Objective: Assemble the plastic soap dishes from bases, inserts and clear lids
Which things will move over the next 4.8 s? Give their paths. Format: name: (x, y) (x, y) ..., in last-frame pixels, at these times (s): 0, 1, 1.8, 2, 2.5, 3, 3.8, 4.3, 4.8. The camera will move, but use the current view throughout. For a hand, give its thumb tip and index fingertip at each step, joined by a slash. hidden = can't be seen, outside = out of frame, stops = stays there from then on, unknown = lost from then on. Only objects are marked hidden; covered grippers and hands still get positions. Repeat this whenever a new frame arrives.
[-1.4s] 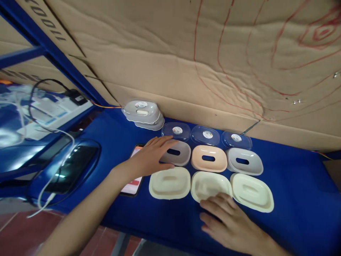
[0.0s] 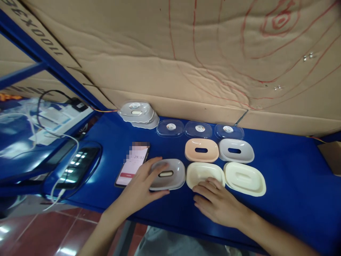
grey slotted soap dish insert: (167, 174) (169, 172) (165, 185) (167, 182) (166, 182) (167, 183) (168, 192) (158, 128) (170, 125)
cream soap dish base: (167, 177) (167, 177) (169, 188) (170, 184) (169, 184) (171, 185) (171, 194) (160, 129) (171, 127)
clear lid with sticker: (170, 128) (170, 128) (170, 128) (170, 128) (169, 128) (166, 162) (171, 190) (159, 125) (171, 123)
assembled grey soap dish with lid: (136, 111) (136, 111) (136, 111) (136, 111) (136, 111) (136, 111) (136, 111) (136, 111) (110, 119)
left hand: (166, 189)/(168, 167) (167, 188)/(175, 171) (142, 208)/(125, 172) (132, 191)/(165, 170) (144, 181)/(159, 168) (145, 180)/(162, 166) (143, 199)/(166, 170) (146, 121)/(147, 120) (165, 128)/(162, 127)
right hand: (196, 201)/(195, 200) (196, 199)/(193, 197) (186, 193)/(179, 181) (184, 193)/(176, 180) (172, 137)/(169, 123) (171, 175)/(170, 151) (181, 215)/(175, 183) (201, 193)/(194, 174) (201, 196)/(192, 182)

